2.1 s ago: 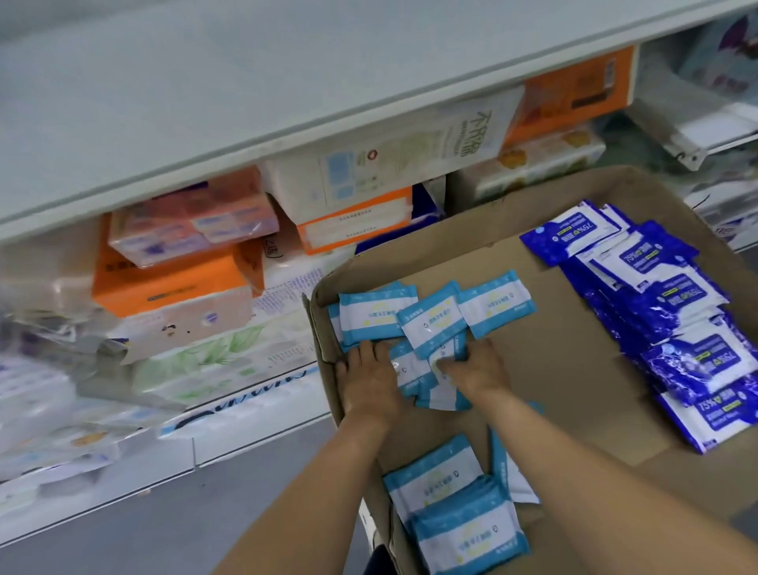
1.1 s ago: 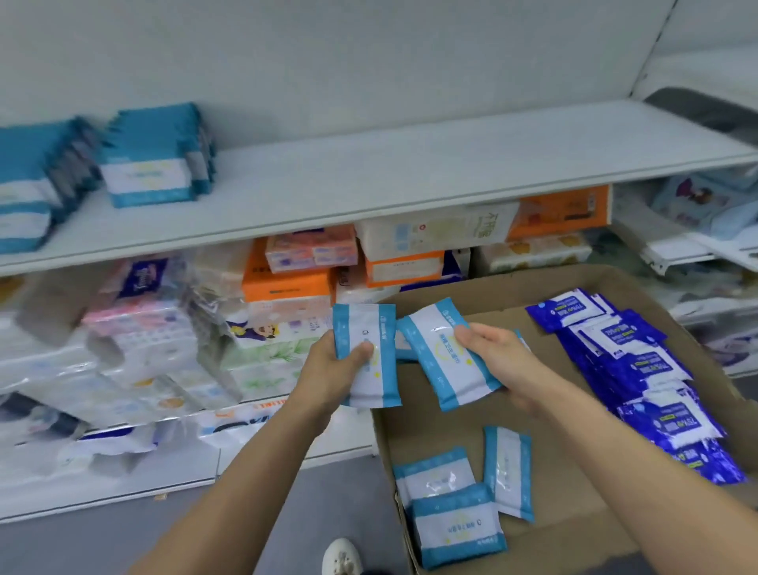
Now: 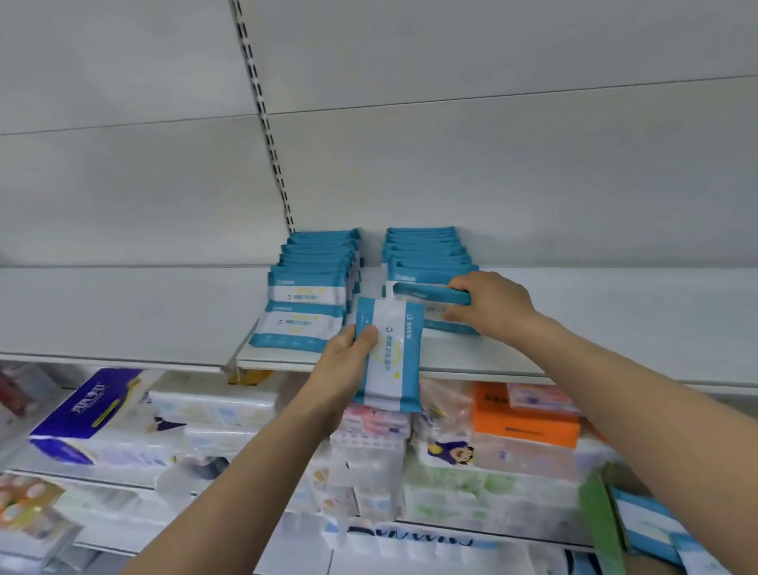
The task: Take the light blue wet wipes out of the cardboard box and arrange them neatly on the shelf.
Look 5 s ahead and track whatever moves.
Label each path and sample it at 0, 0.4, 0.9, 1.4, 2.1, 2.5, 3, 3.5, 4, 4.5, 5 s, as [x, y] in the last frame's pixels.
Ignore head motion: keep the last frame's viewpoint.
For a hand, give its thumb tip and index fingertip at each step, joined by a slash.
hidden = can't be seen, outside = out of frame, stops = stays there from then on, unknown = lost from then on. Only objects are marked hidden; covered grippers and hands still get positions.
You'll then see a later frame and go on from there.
light blue wet wipes pack: [388, 353] [382, 343] [397, 312] [429, 304] [428, 341] stops
light blue wet wipes pack: [711, 564] [711, 564] [711, 564] [711, 564] [711, 564] [711, 564] [718, 569] outside outside [745, 293] [566, 243]
light blue wet wipes pack: [646, 522] [646, 522] [646, 522] [646, 522] [646, 522] [646, 522] [663, 527] [691, 547] outside [649, 338] [561, 301]
left hand: [376, 317]/[379, 326] [375, 312]/[378, 316] [398, 310]/[396, 296] [438, 350]/[428, 311] [580, 414]/[580, 398] outside/[725, 543] [653, 534]/[646, 490] [701, 550]/[682, 541] outside [632, 311]/[630, 335] [543, 277]/[546, 290]
right hand: [443, 308]/[447, 298] [442, 300]/[455, 268] [408, 331]/[415, 327] [456, 309]/[449, 280] [653, 382]/[637, 370] outside outside/[705, 513] outside outside [718, 303]/[721, 297] [560, 254]/[564, 242]

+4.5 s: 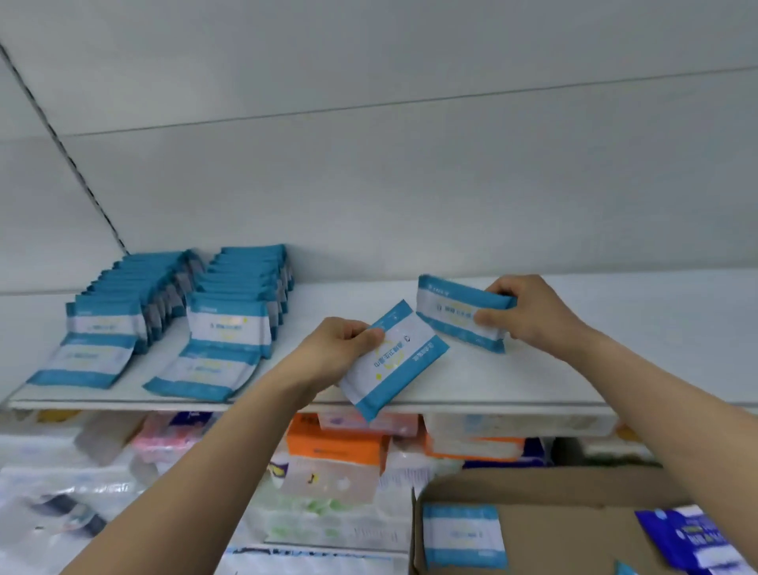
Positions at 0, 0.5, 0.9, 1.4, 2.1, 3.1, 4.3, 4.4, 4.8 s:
light blue wet wipes pack: [463, 313] [359, 260] [347, 254] [339, 233] [339, 233] hidden hidden hidden hidden
light blue wet wipes pack: [392, 359] [357, 321] [350, 308] [351, 271] stops
light blue wet wipes pack: [625, 569] hidden hidden hidden hidden outside [548, 537] [542, 531] [489, 413]
light blue wet wipes pack: [464, 535] hidden hidden hidden hidden [461, 525] [467, 514] [461, 505] [407, 406]
left hand: [380, 332]/[383, 356] [341, 295]/[348, 308] [333, 290]/[338, 294] [338, 287]/[329, 284] [369, 295]/[359, 271] [491, 562]/[481, 514] [478, 512]/[478, 507] [476, 506]/[476, 501] [413, 404]/[413, 407]
right hand: [480, 318]/[483, 311] [384, 268]/[386, 256] [382, 257]/[388, 251] [367, 285]/[370, 279] [388, 269]/[397, 255] outside [557, 497]/[544, 519] [551, 489]/[535, 511] [486, 415]/[485, 399]

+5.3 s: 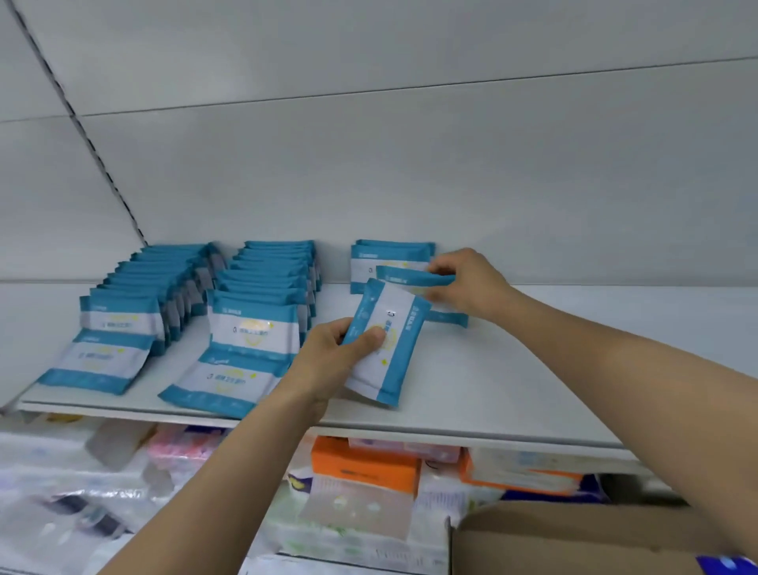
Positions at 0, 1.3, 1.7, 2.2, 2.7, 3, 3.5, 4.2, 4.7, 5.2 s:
light blue wet wipes pack: [384, 341] [394, 277] stops
light blue wet wipes pack: outside outside outside outside outside outside outside outside [594, 539] [499, 313]
light blue wet wipes pack: outside outside outside outside outside outside outside outside [486, 510] [395, 388]
left hand: [378, 325]/[385, 332] [419, 320]/[405, 292] [414, 316]/[401, 291] [483, 529]/[482, 490] outside outside outside outside [504, 485]/[494, 467] [398, 357]/[398, 357]
right hand: [422, 293]/[422, 282] [415, 269]/[416, 254] [419, 276]/[413, 243] [568, 490]/[549, 461] outside outside outside outside [585, 464]/[574, 500] [508, 332]/[510, 315]

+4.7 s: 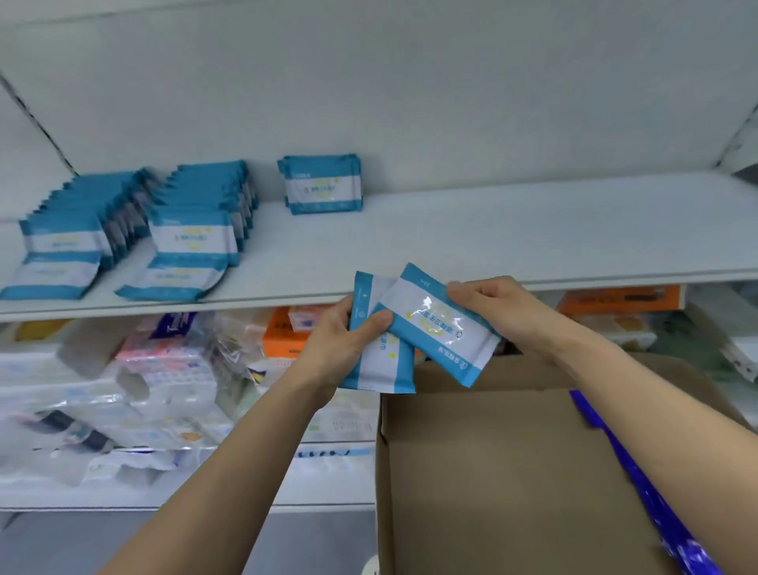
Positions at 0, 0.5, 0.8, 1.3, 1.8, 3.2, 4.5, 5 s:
light blue wet wipes pack: [438, 324] [386, 189] [350, 199] [323, 191] [323, 176] hidden hidden hidden
light blue wet wipes pack: [381, 334] [313, 261] [297, 247] [286, 233] [298, 213] [321, 191] stops
light blue wet wipes pack: outside outside outside outside outside outside [473, 560] [441, 499]
light blue wet wipes pack: hidden hidden hidden hidden hidden hidden outside [534, 541]
left hand: [391, 312]/[387, 305] [313, 236]/[315, 239] [292, 223]/[299, 225] [264, 204]/[280, 214] [278, 196]/[281, 194] [395, 402]/[405, 378] [465, 564]/[474, 573] [435, 498]/[439, 491]
right hand: [443, 288]/[441, 317] [401, 211]/[404, 199] [369, 217]/[375, 209] [340, 202]/[355, 200] [313, 208]/[327, 218] [460, 369]/[451, 347] [513, 562]/[497, 561] [536, 507]/[522, 504]

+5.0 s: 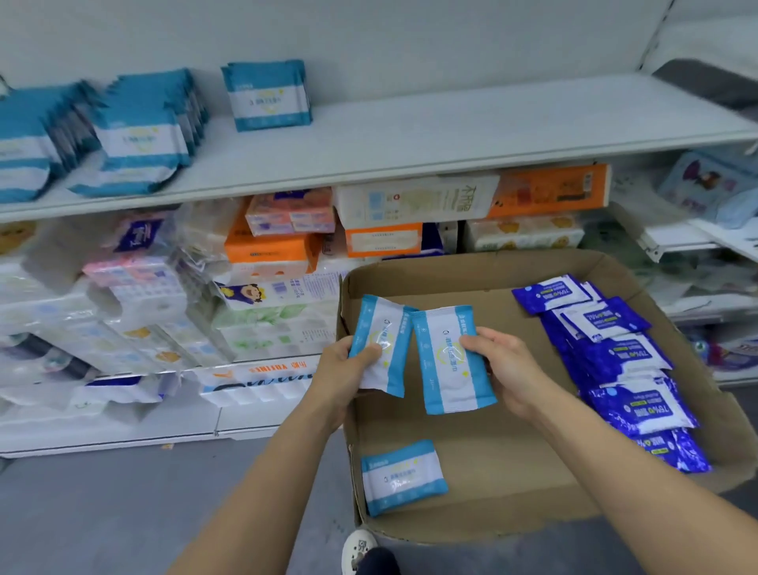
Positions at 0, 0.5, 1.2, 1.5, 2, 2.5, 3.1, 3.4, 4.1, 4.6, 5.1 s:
light blue wet wipes pack: [383, 344] [312, 214] [227, 123] [224, 120] [232, 102] [263, 108] stops
light blue wet wipes pack: [454, 359] [368, 219] [291, 97] [275, 100] [254, 71] hidden hidden hidden hidden hidden hidden
light blue wet wipes pack: [403, 477] [403, 477] [403, 477] [403, 477] [403, 477] [403, 477] [403, 477] [403, 477] [397, 472] [412, 423] [372, 299]
left hand: [379, 346]/[383, 342] [321, 215]/[323, 208] [212, 121]/[231, 125] [205, 117]/[223, 123] [231, 109]/[230, 106] [276, 136]/[259, 115] [299, 169]/[289, 148] [357, 326]/[359, 298] [348, 419]/[340, 367] [327, 434]/[317, 388] [315, 300]/[316, 277]
right hand: [460, 343]/[450, 343] [367, 186]/[364, 193] [298, 101]/[305, 97] [272, 99]/[289, 100] [235, 109]/[240, 110] [278, 97]/[272, 69] [323, 144]/[323, 119] [405, 290]/[399, 280] [410, 482]/[412, 472] [422, 430]/[424, 426] [384, 300]/[386, 299]

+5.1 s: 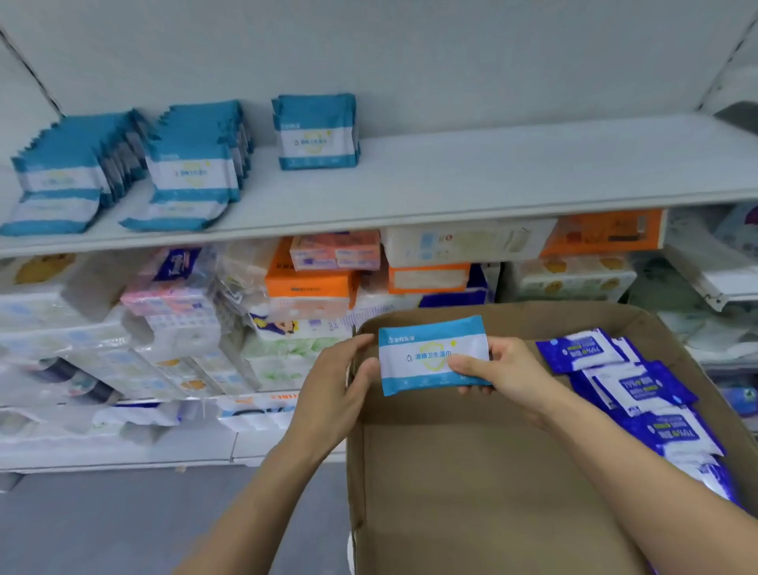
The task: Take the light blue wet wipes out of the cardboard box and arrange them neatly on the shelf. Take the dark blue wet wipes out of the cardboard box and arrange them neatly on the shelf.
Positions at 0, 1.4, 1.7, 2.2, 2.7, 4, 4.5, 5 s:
light blue wet wipes pack: [434, 354] [319, 148] stops
dark blue alcohol wipes pack: [643, 388] [643, 388] [643, 388] [643, 388] [643, 385] [622, 209] [615, 141] [539, 98]
dark blue alcohol wipes pack: [669, 433] [669, 433] [669, 433] [669, 433] [659, 429] [680, 209] [688, 88] [636, 88]
left hand: [371, 351]/[370, 324] [340, 191]/[326, 181] [487, 283]/[479, 259] [606, 405]/[592, 390] [638, 405]/[613, 369] [606, 215]/[602, 220] [570, 129]/[572, 163] [512, 123]/[504, 106]
right hand: [445, 354]/[445, 352] [387, 171]/[390, 153] [546, 265]/[535, 257] [696, 405]/[687, 397] [650, 432]/[689, 410] [656, 197]/[650, 202] [670, 103]/[657, 107] [622, 112]/[626, 95]

